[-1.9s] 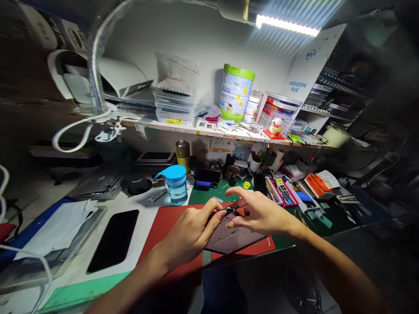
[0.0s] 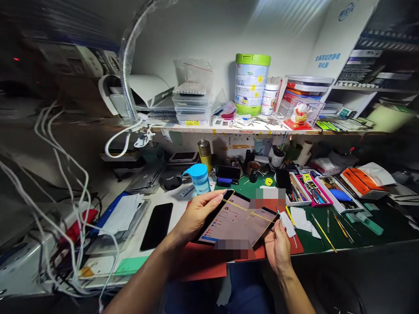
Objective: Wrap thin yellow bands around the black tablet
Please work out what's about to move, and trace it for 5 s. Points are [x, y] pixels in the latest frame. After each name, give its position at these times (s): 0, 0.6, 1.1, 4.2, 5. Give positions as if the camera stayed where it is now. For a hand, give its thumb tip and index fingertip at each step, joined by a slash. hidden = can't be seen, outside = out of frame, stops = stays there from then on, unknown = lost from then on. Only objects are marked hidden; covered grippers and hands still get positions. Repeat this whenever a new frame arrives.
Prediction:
black tablet: [236, 223] [228, 200] [211, 230] [200, 209] [194, 228]
thin yellow rubber band: [249, 211] hidden hidden [206, 213] hidden
thin yellow rubber band: hidden hidden hidden [259, 162] [223, 188]
left hand: [224, 196]/[231, 191] [179, 198]/[186, 188] [182, 213]/[181, 181] [180, 194]/[184, 199] [185, 201]/[194, 193]

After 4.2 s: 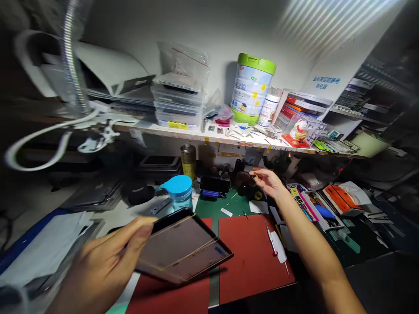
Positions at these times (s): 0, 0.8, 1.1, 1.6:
black tablet: [182, 247] [172, 297] [177, 285] [183, 261]
thin yellow rubber band: [254, 177] [215, 215] [183, 248] [203, 256]
left hand: [153, 228]/[158, 231] [161, 251]/[176, 230] [179, 244]/[188, 227] [166, 245]/[173, 233]
right hand: [255, 170]/[253, 170] [168, 262]/[171, 223] [175, 268]/[191, 227] [222, 259]/[233, 239]

